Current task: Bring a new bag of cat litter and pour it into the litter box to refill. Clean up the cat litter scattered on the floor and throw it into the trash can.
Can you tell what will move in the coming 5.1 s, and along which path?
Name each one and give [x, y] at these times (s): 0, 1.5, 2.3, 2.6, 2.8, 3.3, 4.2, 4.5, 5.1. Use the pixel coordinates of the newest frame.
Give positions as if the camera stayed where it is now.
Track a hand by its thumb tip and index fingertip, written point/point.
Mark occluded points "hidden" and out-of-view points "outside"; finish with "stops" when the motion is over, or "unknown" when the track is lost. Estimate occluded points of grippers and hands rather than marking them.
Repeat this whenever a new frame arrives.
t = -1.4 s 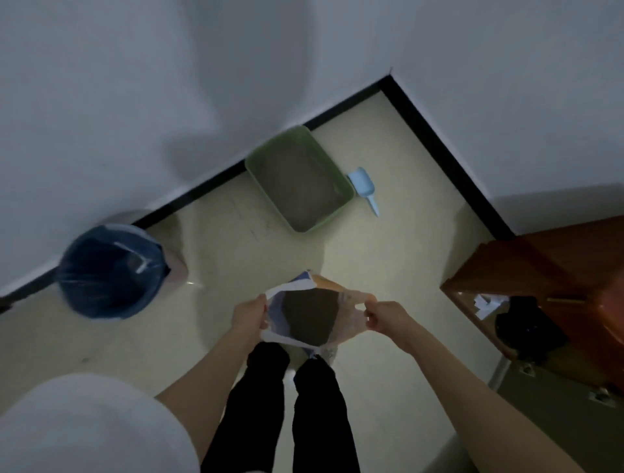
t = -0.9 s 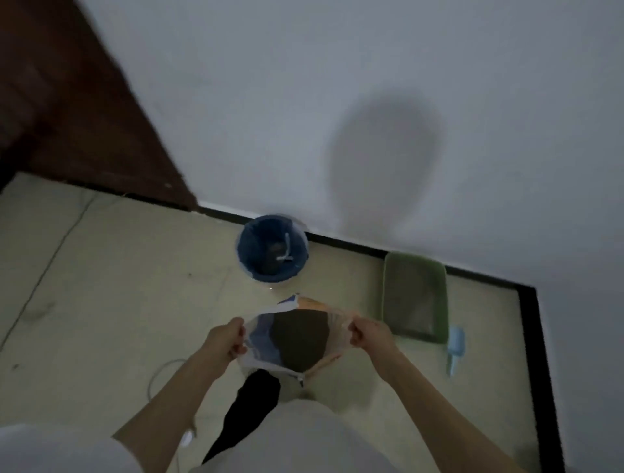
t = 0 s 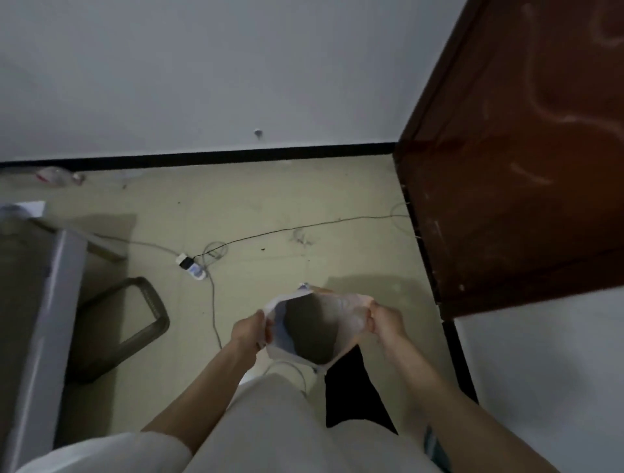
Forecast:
open blue and white cat litter bag: [313, 328] [226, 206] [219, 173] [215, 180] [215, 180] [215, 180] hidden hidden hidden
left hand: [262, 314]/[271, 327] [155, 171]/[158, 162] [164, 133]/[170, 137] [143, 131]/[131, 135] [113, 138]/[97, 146] [97, 233]/[85, 275] outside outside outside
right hand: [368, 309]/[360, 317] [166, 119]/[177, 126] [173, 114]/[173, 116] [149, 101]/[145, 99] [114, 100]/[106, 97] [71, 188]/[51, 214] outside outside outside

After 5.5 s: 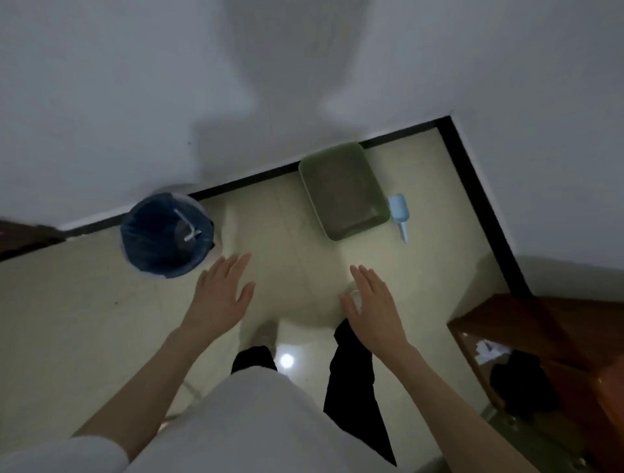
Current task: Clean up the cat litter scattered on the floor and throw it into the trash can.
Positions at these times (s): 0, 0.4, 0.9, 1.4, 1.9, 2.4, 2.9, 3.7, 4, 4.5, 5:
loose gray cat litter granules: hidden [302, 227] [302, 227] [302, 227] [297, 224] [288, 225] [291, 228] [288, 226] [295, 229] [289, 221] [295, 225]
left hand: [254, 280]/[245, 256] [291, 275]/[277, 264] [302, 291]/[302, 276] [294, 261]/[294, 249] [259, 242]/[245, 237] [257, 214]/[245, 209] [275, 195]/[268, 187] [280, 195]/[275, 185] [293, 201]/[294, 193] [284, 215]/[282, 204] [291, 227]/[290, 219]
right hand: [343, 292]/[353, 263] [356, 265]/[352, 248] [324, 287]/[318, 278] [310, 269]/[303, 259] [305, 235]/[313, 222] [302, 225]/[309, 213] [295, 213]/[300, 202] [290, 213]/[291, 204] [304, 210]/[308, 200] [290, 216]/[289, 209] [298, 228]/[299, 220]

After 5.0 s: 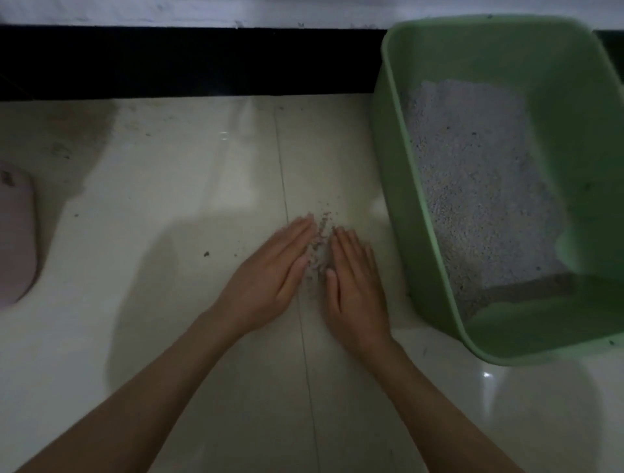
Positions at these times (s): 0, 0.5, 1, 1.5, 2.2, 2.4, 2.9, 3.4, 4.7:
loose gray cat litter granules: [321, 246] [317, 246] [311, 254] [314, 257] [314, 257] [314, 257] [314, 257] [314, 255] [324, 276]
left hand: [308, 253]/[310, 223] [300, 277]/[290, 245] [296, 317]/[275, 270] [154, 441]/[116, 400] [299, 380]/[297, 327] outside/[377, 459] [327, 410]/[344, 362] [317, 337]/[334, 299] [312, 275]/[316, 245]
right hand: [331, 260]/[337, 233] [331, 303]/[340, 271] [324, 325]/[344, 289] outside [365, 395]/[377, 348] [452, 414]/[481, 385] [499, 401]/[529, 378] [457, 412]/[488, 383] [349, 253]/[362, 226]

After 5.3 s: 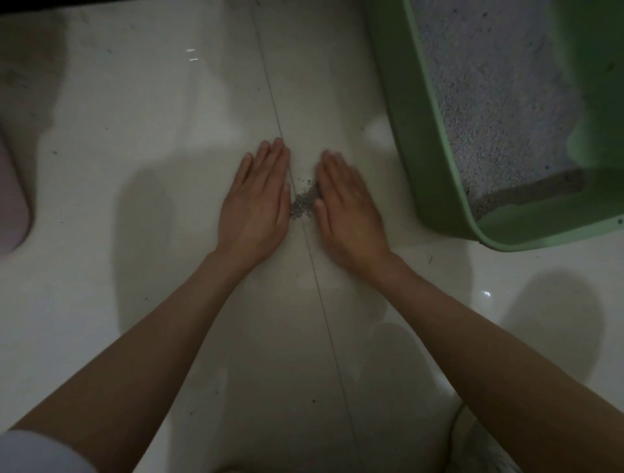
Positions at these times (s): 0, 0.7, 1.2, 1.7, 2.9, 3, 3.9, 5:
loose gray cat litter granules: [305, 201] [315, 198] [313, 200] [302, 214] [302, 214] [302, 214] [296, 204] [303, 211]
left hand: [284, 181]/[280, 147] [303, 210]/[303, 178] [301, 199]/[304, 196] [223, 196]/[221, 197] unknown
right hand: [319, 195]/[324, 166] [320, 210]/[317, 184] [313, 200]/[312, 203] [275, 168]/[274, 164] unknown

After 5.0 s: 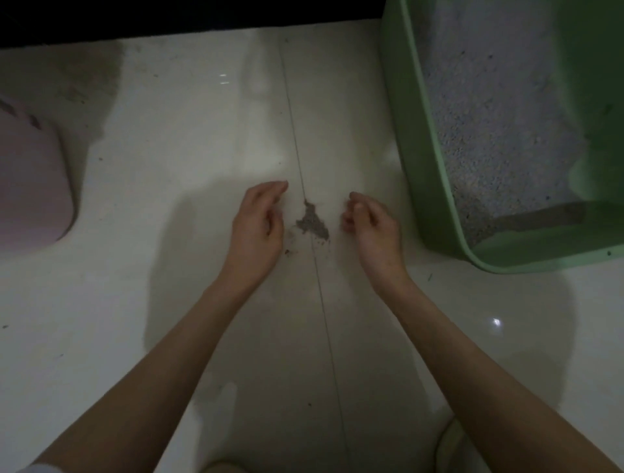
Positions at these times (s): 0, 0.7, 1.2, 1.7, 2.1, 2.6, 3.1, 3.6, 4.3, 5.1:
loose gray cat litter granules: [312, 224] [296, 220] [315, 224] [318, 225] [317, 241] [318, 257] [319, 264] [310, 229] [312, 219] [298, 235]
left hand: [278, 208]/[280, 181] [273, 220]/[277, 192] [325, 238]/[301, 205] [307, 229]/[308, 220] [305, 225]/[310, 222] [336, 234]/[346, 230] [333, 269]/[349, 265] [304, 244]/[263, 231] [288, 231]/[281, 242] [149, 245]/[157, 292]
right hand: [357, 206]/[351, 194] [306, 218]/[305, 210] [351, 227]/[354, 226] [341, 248]/[348, 246] [350, 231]/[325, 237] [325, 224]/[302, 226] [323, 235]/[299, 230] [372, 257]/[368, 281] [317, 211]/[337, 218] [314, 209]/[313, 237]

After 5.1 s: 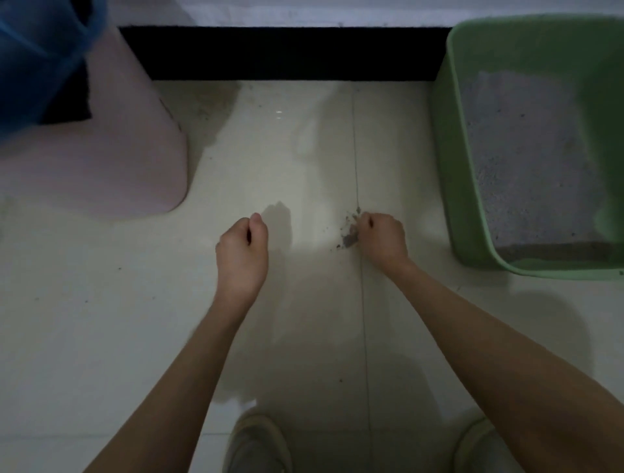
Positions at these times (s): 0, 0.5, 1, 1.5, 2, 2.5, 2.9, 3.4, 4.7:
loose gray cat litter granules: [349, 234] [349, 234] [349, 234] [349, 234] [349, 234] [355, 230] [350, 230] [353, 232] [313, 228]
left hand: [253, 212]/[254, 244] outside outside outside [315, 186]/[315, 168] [352, 254]/[337, 229] [342, 232]/[343, 229] [333, 228]/[331, 230] outside
right hand: [366, 214]/[361, 237] outside outside outside [351, 137]/[345, 138] [368, 236]/[361, 216] [352, 224]/[349, 222] [366, 230]/[361, 233] outside

